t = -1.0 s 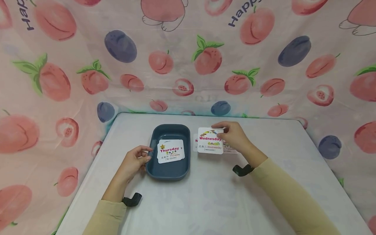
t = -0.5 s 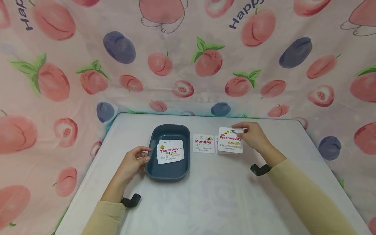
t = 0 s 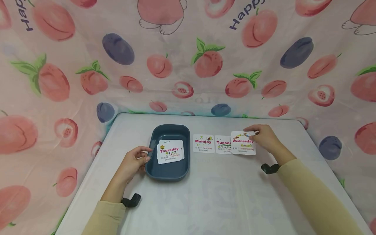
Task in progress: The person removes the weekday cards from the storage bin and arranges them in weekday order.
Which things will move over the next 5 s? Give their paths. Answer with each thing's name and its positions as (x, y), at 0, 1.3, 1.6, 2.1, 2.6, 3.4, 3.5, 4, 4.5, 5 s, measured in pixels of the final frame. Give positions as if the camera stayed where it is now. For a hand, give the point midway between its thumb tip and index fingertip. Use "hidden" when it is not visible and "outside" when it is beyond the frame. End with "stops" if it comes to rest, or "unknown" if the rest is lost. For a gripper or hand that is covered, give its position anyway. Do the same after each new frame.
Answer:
right hand: (247, 134) (252, 138) (252, 139) (253, 139) (251, 135) (229, 132) (225, 132) (207, 135) (192, 139) (181, 142)

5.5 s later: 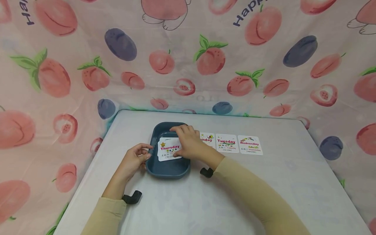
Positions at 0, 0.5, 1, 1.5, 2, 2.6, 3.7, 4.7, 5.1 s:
right hand: (172, 142) (166, 145) (165, 148) (167, 148) (168, 148) (168, 148) (168, 147) (173, 140) (174, 138)

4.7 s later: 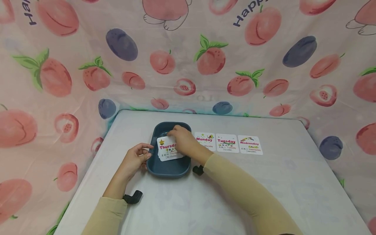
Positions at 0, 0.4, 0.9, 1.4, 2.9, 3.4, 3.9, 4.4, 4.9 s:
Thursday flashcard: (170, 148) (170, 148) (172, 145) (185, 143) (205, 163) stops
right hand: (173, 140) (175, 137) (179, 134) (192, 133) (211, 152) (210, 153) (210, 154) (211, 152) (210, 145)

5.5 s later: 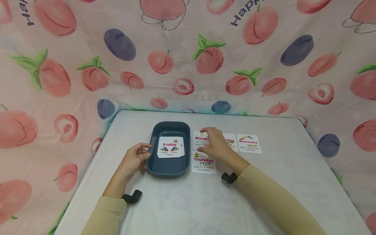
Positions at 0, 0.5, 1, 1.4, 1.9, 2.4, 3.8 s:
right hand: (200, 140) (190, 139) (177, 139) (169, 142) (167, 144) (169, 146) (169, 140)

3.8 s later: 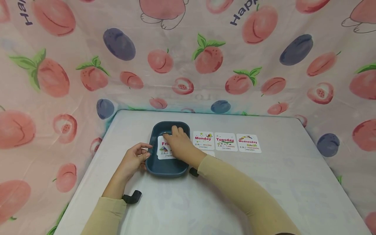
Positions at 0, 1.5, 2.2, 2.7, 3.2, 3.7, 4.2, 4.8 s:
Friday flashcard: (170, 146) (174, 144) (197, 150) (216, 158) (230, 160) stops
right hand: (168, 140) (181, 134) (204, 139) (222, 147) (235, 149) (234, 153) (234, 152) (236, 148)

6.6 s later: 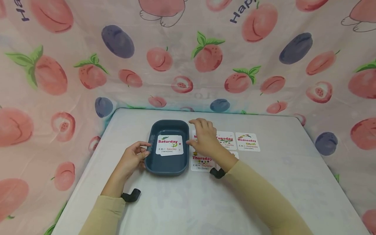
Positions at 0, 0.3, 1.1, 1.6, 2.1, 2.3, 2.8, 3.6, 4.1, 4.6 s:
right hand: (189, 131) (180, 136) (165, 142) (163, 142) (165, 143) (165, 143) (165, 143) (166, 143) (167, 137) (171, 139)

